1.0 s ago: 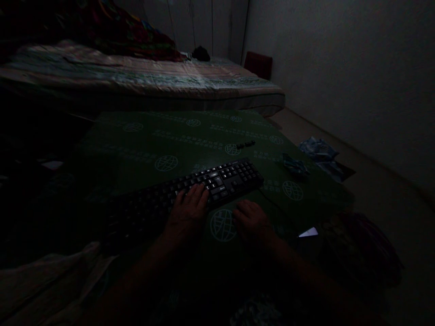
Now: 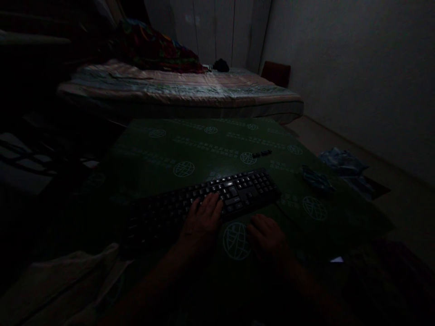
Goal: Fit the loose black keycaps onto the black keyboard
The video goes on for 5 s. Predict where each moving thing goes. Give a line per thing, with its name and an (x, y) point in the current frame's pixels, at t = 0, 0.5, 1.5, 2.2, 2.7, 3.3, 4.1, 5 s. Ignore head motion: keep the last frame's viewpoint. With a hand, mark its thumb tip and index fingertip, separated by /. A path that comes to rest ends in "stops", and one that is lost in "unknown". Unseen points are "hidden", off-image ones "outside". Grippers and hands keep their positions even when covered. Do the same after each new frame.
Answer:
right hand: (252, 234)/(247, 229) (252, 236)/(247, 229) (251, 237)/(246, 229) (252, 235)/(246, 228) (252, 235)/(247, 229) (253, 231)/(248, 228) (257, 222)/(252, 224) (254, 156)/(254, 157)

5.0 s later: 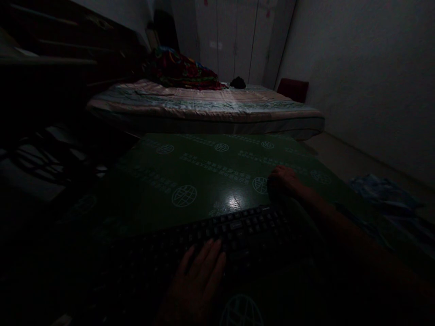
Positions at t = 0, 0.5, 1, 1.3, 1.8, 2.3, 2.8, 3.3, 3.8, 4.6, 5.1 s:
loose black keycap: (273, 184) (274, 184) (270, 224) (268, 232) hidden hidden hidden hidden hidden hidden hidden
left hand: (212, 280)/(225, 258) (216, 280)/(228, 258) (219, 278)/(229, 255) (220, 279)/(229, 256) (221, 278)/(230, 257) (222, 279)/(229, 256) (222, 277)/(231, 256) (221, 278)/(230, 257) (222, 279)/(230, 257) (224, 282)/(231, 259) (230, 299)/(238, 272)
right hand: (272, 182)/(271, 183) (275, 189)/(272, 189) (276, 254)/(273, 247) (276, 258)/(271, 251) (278, 261)/(272, 253) (281, 262)/(272, 257) (275, 267)/(271, 265) (276, 262)/(272, 256) (276, 261)/(272, 254) (277, 265)/(273, 256) (281, 265)/(275, 259)

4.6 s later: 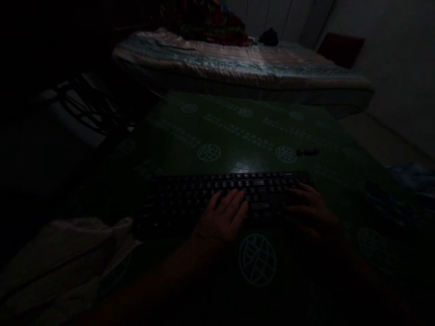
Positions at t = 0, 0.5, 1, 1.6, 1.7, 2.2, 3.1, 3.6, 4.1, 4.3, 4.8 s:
left hand: (239, 221)/(246, 206) (244, 231)/(252, 215) (246, 235)/(253, 217) (247, 236)/(253, 217) (248, 236)/(253, 217) (249, 237)/(254, 219) (249, 240)/(254, 221) (243, 231)/(251, 217) (239, 227)/(237, 202) (237, 223)/(231, 201) (236, 225)/(231, 203)
right hand: (288, 217)/(285, 211) (292, 218)/(286, 213) (290, 227)/(284, 220) (291, 230)/(283, 223) (291, 231)/(283, 222) (294, 233)/(283, 219) (295, 236)/(284, 222) (290, 224)/(283, 216) (291, 227)/(285, 217) stops

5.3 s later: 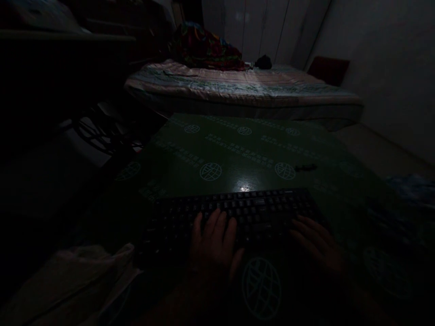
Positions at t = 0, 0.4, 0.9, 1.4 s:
right hand: (300, 244)/(291, 234) (304, 238)/(295, 228) (319, 214)/(312, 208) (306, 170)/(303, 168)

